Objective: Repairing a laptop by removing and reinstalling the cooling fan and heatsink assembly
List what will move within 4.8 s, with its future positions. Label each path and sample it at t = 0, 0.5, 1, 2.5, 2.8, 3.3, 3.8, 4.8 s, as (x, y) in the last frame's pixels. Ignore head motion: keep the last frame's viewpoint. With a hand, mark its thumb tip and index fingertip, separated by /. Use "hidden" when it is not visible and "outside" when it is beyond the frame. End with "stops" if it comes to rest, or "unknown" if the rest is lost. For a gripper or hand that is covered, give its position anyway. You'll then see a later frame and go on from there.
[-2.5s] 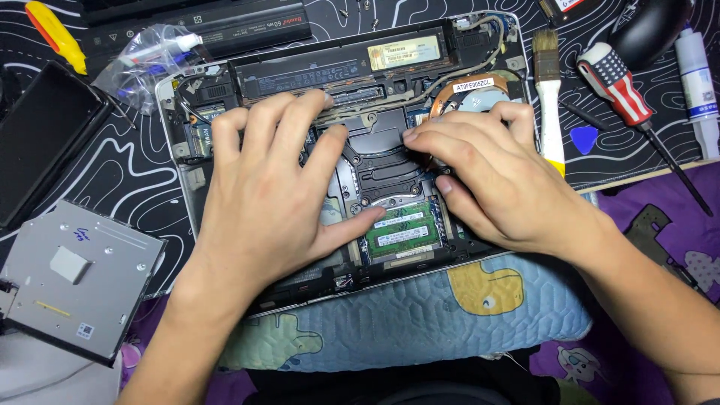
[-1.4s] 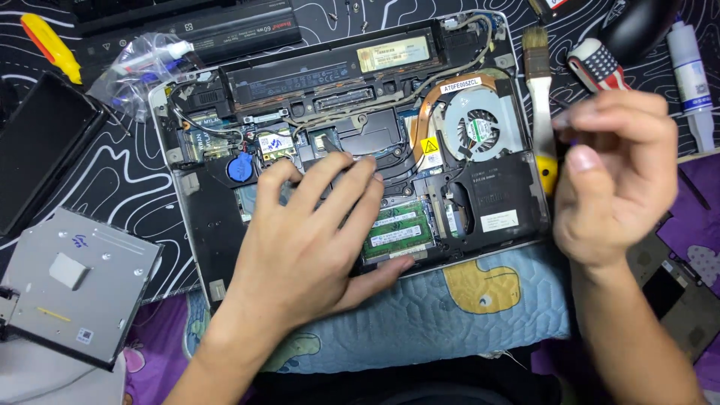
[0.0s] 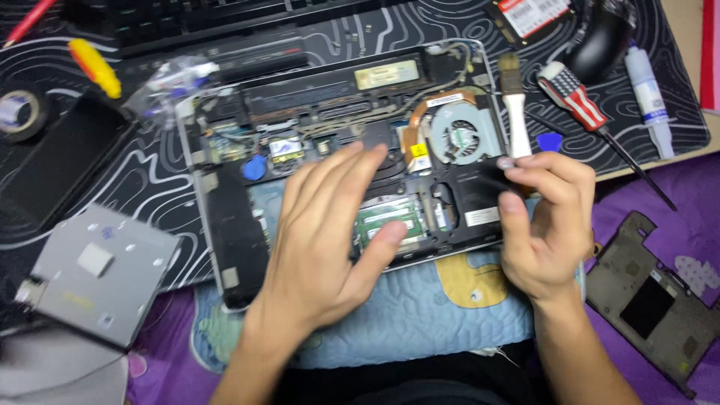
left hand: (398, 225)/(381, 155) (264, 334)/(358, 229) (602, 270)/(601, 221) (265, 293)/(248, 238) (255, 360)/(260, 307) outside (605, 341)/(599, 309) (541, 277)/(544, 246)
right hand: (515, 194)/(515, 172) (588, 227)/(495, 185) (706, 280)/(655, 237) (430, 241)/(393, 207) (385, 304)/(354, 262) outside/(703, 302) (708, 302)/(665, 277) (608, 277)/(560, 259)

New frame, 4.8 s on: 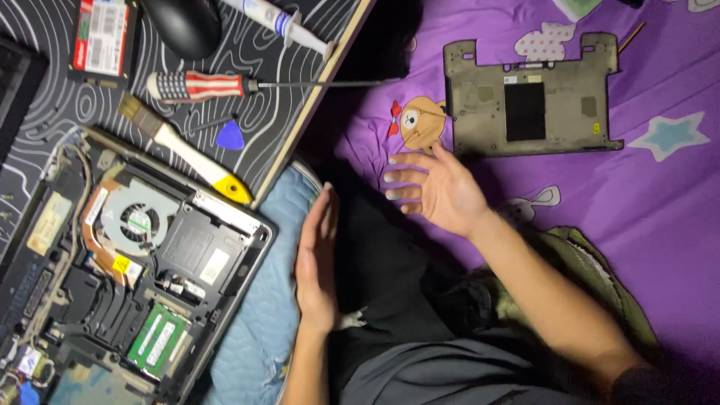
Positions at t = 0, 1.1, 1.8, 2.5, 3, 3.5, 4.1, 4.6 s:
small black precision screwdriver: (214, 124) (214, 124) (214, 124) (214, 124) (223, 121) (209, 121) (111, 162) (88, 170)
left hand: (306, 249)/(325, 195) (74, 311)/(67, 270) (202, 120)/(212, 112) outside outside outside/(5, 192) outside/(2, 212) outside
right hand: (434, 142)/(391, 161) (222, 48)/(202, 40) (236, 114)/(219, 95) (229, 125)/(227, 116) (232, 126)/(228, 116) (218, 123)/(211, 110) (115, 160)/(103, 146) (94, 167)/(88, 157)

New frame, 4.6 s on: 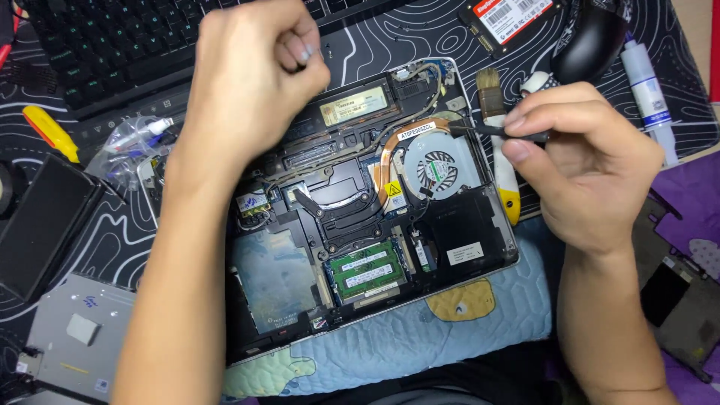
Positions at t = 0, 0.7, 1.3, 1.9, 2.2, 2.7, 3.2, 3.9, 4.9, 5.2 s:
small black precision screwdriver: (495, 132) (534, 130) (572, 71) hidden hidden hidden hidden hidden hidden hidden
tiny screw: (307, 52) (422, 165) hidden hidden hidden hidden hidden hidden hidden hidden
left hand: (301, 65)/(309, 67) (417, 179)/(415, 154) (484, 172)/(506, 133) (523, 110)/(533, 120) (521, 111)/(522, 113) (297, 208)/(278, 167) (119, 371)/(98, 356) (105, 324)/(82, 304) (70, 58)/outside (271, 281)/(228, 211)
right hand: (508, 136)/(519, 128) (514, 139)/(584, 79) (564, 92)/outside (575, 107)/(594, 38) (556, 125)/(562, 59) (470, 161)/(473, 107) (260, 329)/(223, 289) (205, 318)/(178, 276) (273, 278)/(243, 191) (398, 281)/(384, 223)

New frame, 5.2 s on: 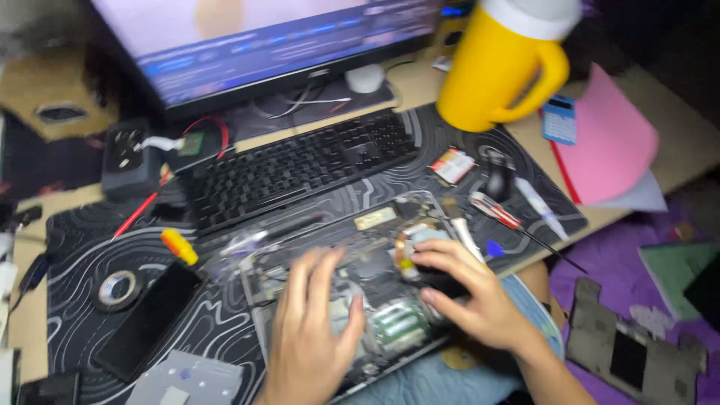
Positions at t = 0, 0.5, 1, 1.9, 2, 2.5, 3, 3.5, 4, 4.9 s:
left hand: (356, 297)/(340, 251) (460, 340)/(434, 297) (507, 313)/(479, 288) (470, 126)/(464, 106) (452, 93)/(440, 76) (484, 153)/(468, 140) (481, 328)/(465, 290) outside outside (582, 342)/(554, 293)
right hand: (425, 295)/(412, 262) (515, 225)/(514, 200) (530, 122)/(538, 111) (458, 107)/(471, 72) (473, 115)/(483, 78) (457, 129)/(452, 102) (452, 206)/(432, 191) outside/(362, 404) outside (595, 306)/(589, 279)

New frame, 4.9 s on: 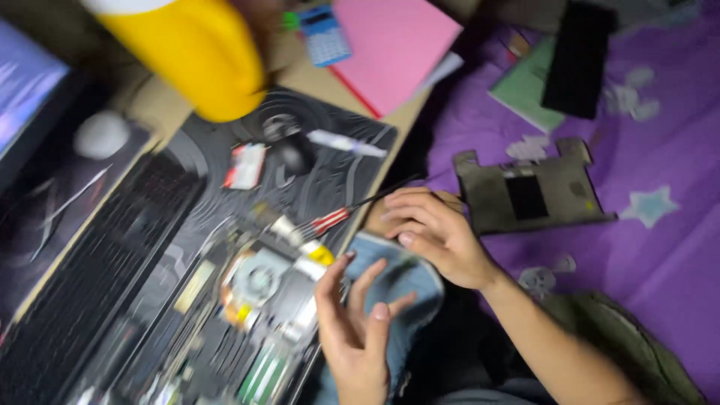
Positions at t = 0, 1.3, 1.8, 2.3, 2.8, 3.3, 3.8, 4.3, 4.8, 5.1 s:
left hand: (379, 304)/(346, 264) (467, 211)/(453, 195) (511, 179)/(500, 156) (484, 106)/(478, 102) (469, 133)/(469, 128) (479, 220)/(468, 181) (264, 385)/(252, 352) outside outside (193, 369)/(186, 350)
right hand: (402, 236)/(388, 211) (540, 196)/(544, 183) (553, 141)/(553, 129) (509, 37)/(509, 28) (480, 96)/(486, 82) (456, 154)/(439, 136) (297, 329)/(273, 307) outside/(220, 396) (276, 255)/(271, 255) (280, 228)/(261, 229)

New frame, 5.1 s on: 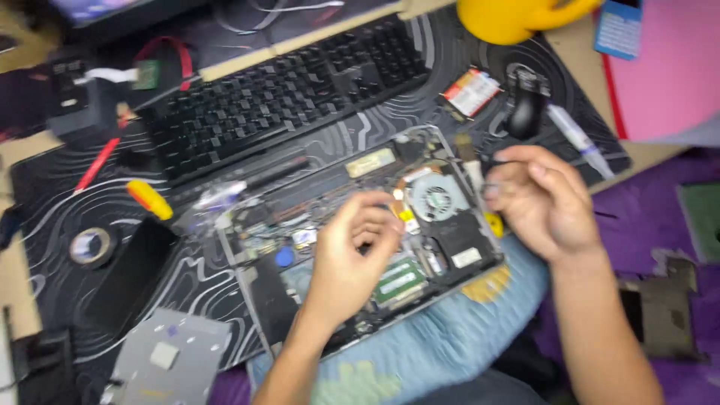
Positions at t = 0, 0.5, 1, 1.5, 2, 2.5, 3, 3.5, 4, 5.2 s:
left hand: (396, 225)/(395, 205) (332, 227)/(392, 183) (309, 254)/(373, 183) (269, 276)/(335, 171) (236, 317)/(309, 184) (197, 391)/(283, 213) (218, 372)/(275, 210) (242, 365)/(279, 226) (403, 279)/(401, 255) (299, 132)/(309, 137)
right hand: (532, 168)/(502, 156) (476, 323)/(437, 276) (407, 384)/(379, 299) outside/(377, 344) outside/(414, 337) outside/(459, 325) outside outside (530, 235)/(552, 253) (511, 203)/(505, 176)

